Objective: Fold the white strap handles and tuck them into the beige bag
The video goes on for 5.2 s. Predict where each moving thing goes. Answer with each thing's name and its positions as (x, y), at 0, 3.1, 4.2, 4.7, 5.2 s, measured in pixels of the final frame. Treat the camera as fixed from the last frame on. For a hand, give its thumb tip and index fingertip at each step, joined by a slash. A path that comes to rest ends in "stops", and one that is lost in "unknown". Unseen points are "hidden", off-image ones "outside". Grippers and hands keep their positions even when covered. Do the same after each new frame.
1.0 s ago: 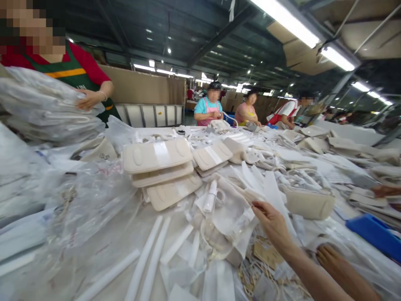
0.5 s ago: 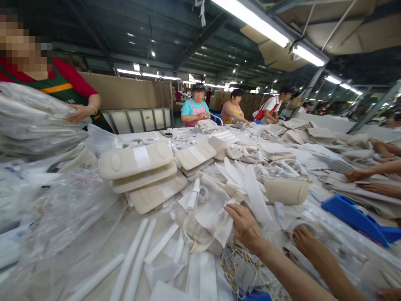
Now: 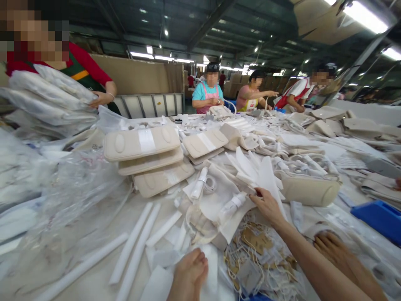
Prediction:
right hand: (252, 194)/(251, 190) outside unknown

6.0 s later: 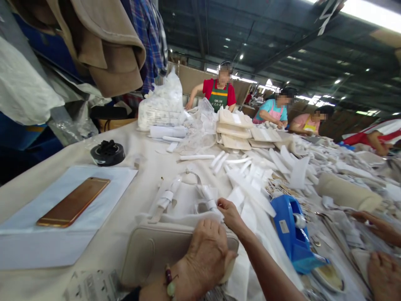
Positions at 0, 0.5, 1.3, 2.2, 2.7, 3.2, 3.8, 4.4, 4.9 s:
beige bag with white wrapped straps: (180, 236) (182, 235) (179, 234) (180, 236) (183, 223) (189, 232) (181, 233) (181, 229) (183, 224)
left hand: (230, 249)/(221, 239) (232, 235)/(222, 244) (230, 236)/(221, 237) unknown
right hand: (212, 205)/(216, 211) (214, 197)/(215, 202) (211, 196)/(213, 197) (213, 211)/(210, 203) (228, 218)/(224, 219) unknown

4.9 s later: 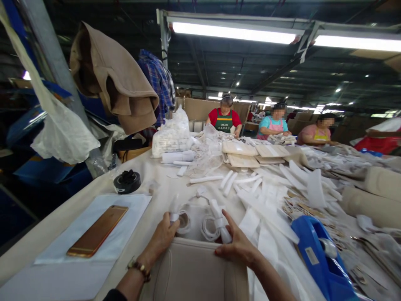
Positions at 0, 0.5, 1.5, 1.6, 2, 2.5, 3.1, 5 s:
beige bag with white wrapped straps: (197, 255) (197, 262) (198, 252) (200, 245) (199, 245) (198, 245) (198, 231) (198, 224)
curved white foam strip: (268, 216) (268, 216) (268, 216) (268, 216) (268, 216) (268, 216) (261, 199) (277, 211)
left hand: (177, 220)/(176, 223) (174, 225)/(167, 223) (203, 207)/(205, 212) unknown
right hand: (218, 252)/(224, 212) (225, 247)/(235, 238) (217, 244)/(230, 231) (212, 246)/(229, 232) (325, 297)/(324, 288) unknown

